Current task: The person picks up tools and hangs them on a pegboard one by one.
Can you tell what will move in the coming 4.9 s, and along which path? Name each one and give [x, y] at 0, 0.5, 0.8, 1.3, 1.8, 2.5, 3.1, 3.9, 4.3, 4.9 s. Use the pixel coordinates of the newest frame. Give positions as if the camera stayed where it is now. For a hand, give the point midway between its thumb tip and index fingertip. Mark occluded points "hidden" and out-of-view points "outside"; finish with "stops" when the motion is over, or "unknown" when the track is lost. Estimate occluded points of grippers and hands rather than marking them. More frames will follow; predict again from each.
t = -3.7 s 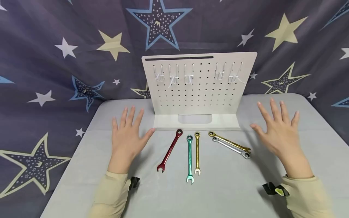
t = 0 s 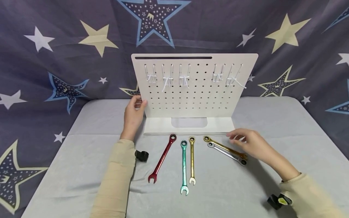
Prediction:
gold combination wrench: [226, 148] [226, 148] [224, 147] [224, 148] [224, 140] [232, 124] [244, 108] [237, 101] [234, 97] [231, 96]
right hand: [225, 138] [222, 145] [220, 147] [220, 148] [221, 141] [228, 127] [238, 111] [232, 103] [229, 99] [226, 98]

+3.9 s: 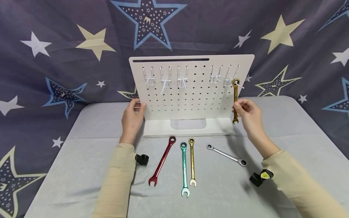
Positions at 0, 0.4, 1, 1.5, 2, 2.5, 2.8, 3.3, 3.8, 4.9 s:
gold combination wrench: [236, 101] [232, 98] [229, 96] [226, 94] stops
silver double-ring wrench: [226, 155] [226, 155] [226, 155] [226, 155] [226, 155] [226, 155] [226, 155] [226, 155] [223, 154] [222, 136]
right hand: [230, 103] [227, 99] [224, 99] [228, 102] [229, 118] [223, 137] [220, 148] [219, 154] [218, 154] [219, 138]

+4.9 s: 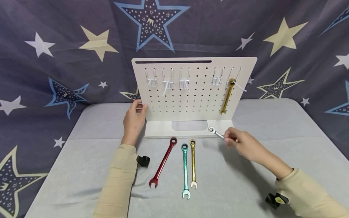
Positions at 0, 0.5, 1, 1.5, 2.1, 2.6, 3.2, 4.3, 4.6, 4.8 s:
silver double-ring wrench: [224, 138] [227, 117] [225, 103] [223, 99] [217, 95] stops
right hand: [221, 140] [222, 117] [220, 103] [218, 98] [213, 96] [213, 98] [229, 107] [235, 96] stops

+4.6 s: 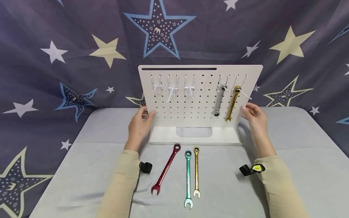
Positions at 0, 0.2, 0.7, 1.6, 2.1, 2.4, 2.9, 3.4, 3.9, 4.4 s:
red combination wrench: [167, 168] [167, 168] [167, 168] [167, 168] [167, 168] [167, 168] [167, 170] [167, 167] [174, 151] [178, 133]
left hand: [148, 109] [148, 110] [145, 122] [168, 141] [169, 155] [169, 157] [169, 161] [169, 160] [175, 143] [178, 128]

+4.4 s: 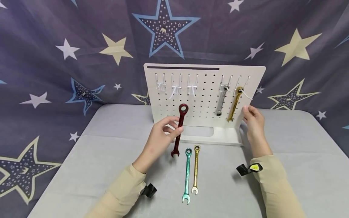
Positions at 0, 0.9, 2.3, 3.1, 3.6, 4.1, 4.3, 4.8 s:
red combination wrench: [179, 130] [189, 119] [191, 106] [190, 105] stops
left hand: [179, 125] [189, 113] [190, 101] [188, 103] [188, 114] [192, 142] [189, 152] [185, 161]

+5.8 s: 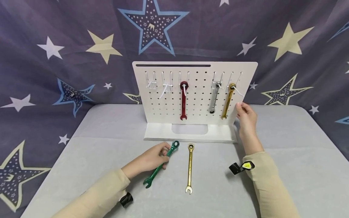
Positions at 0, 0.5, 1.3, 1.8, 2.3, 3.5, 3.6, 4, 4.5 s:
green combination wrench: [162, 163] [159, 145] [154, 118] [157, 111] [163, 105] [165, 101] [169, 101] stops
left hand: [167, 153] [163, 136] [156, 110] [157, 103] [162, 97] [163, 100] [162, 103] [169, 117] [182, 142]

